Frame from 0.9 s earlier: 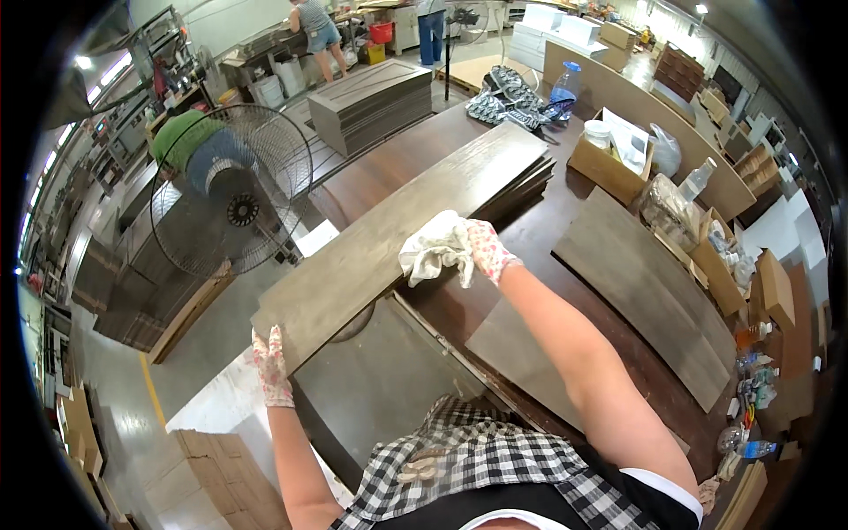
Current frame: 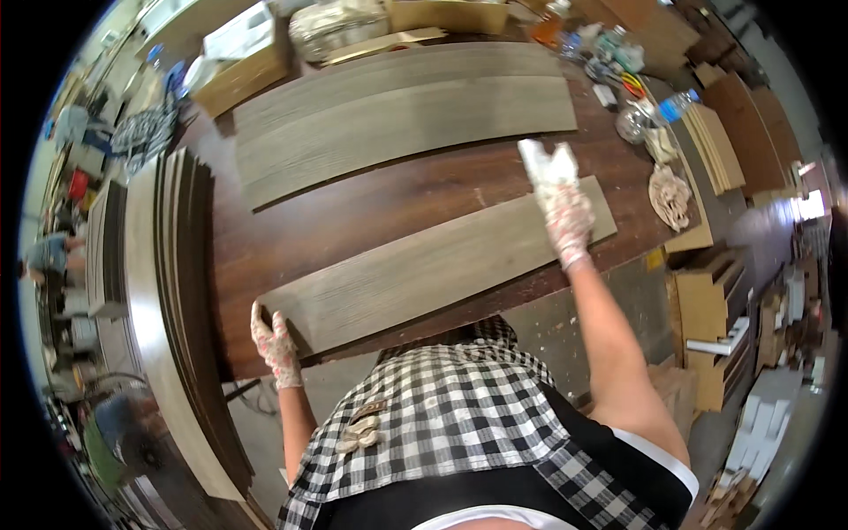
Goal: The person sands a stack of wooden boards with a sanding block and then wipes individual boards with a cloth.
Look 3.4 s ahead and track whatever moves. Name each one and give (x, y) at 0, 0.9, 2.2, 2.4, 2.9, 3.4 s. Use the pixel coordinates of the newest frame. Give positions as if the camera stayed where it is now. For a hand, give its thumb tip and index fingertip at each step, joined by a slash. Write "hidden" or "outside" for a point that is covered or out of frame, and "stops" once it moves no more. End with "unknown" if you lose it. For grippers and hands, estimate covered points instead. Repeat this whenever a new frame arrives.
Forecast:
long grey wood-grain board: (437, 268) (481, 257) (446, 281) (430, 290) (435, 285) (426, 272)
white wiping cloth: (549, 166) (624, 189) (441, 247) (468, 228) (313, 359) (634, 217)
left hand: (276, 315)/(256, 302) (222, 327)/(215, 309) (261, 337)/(269, 334) (263, 340)/(273, 335) (252, 337)/(274, 334) (232, 319)/(244, 313)
right hand: (554, 199)/(561, 185) (640, 212)/(632, 202) (453, 287)/(457, 269) (496, 262)/(496, 238) (332, 365)/(318, 349) (638, 205)/(634, 205)

